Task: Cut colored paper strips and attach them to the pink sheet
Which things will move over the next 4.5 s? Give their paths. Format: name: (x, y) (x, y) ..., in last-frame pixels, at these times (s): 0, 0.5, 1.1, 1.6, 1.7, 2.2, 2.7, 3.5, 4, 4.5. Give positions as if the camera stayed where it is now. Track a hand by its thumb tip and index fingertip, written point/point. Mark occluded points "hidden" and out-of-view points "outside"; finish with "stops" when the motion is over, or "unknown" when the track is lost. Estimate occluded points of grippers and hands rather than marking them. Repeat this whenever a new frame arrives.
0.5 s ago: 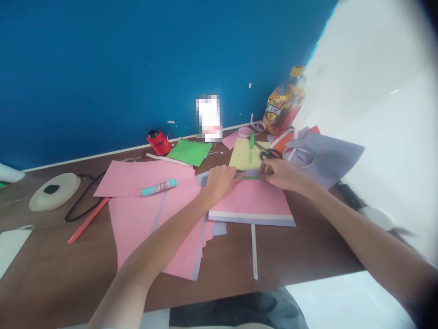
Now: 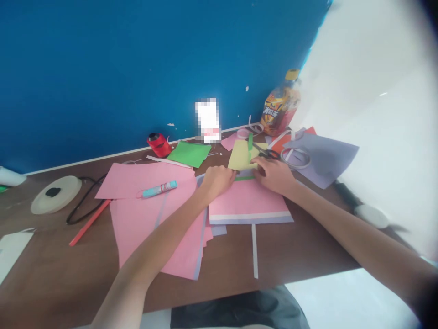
black-handled scissors: (265, 153) (265, 153) (265, 153) (261, 155) (262, 155) (260, 156) (261, 153) (256, 168) (255, 166) (268, 147)
green paper strip: (250, 147) (248, 153) (241, 175) (238, 169) (236, 166) (237, 162) (226, 149) (228, 154) (228, 157) (226, 160)
left hand: (236, 171)/(227, 179) (235, 168)/(235, 163) (243, 179)/(240, 175) (240, 166)/(233, 172) (238, 163)/(232, 167) (234, 158)/(227, 172) (224, 152)/(225, 157) (227, 155)/(226, 162) (230, 156)/(230, 163) (230, 155)/(231, 159)
right hand: (256, 170)/(252, 163) (257, 168)/(248, 167) (263, 167)/(261, 174) (272, 159)/(266, 156) (273, 160)/(266, 157) (268, 161)/(265, 155) (260, 159)/(255, 150) (254, 176)/(249, 169) (254, 176)/(249, 168) (267, 154)/(268, 143)

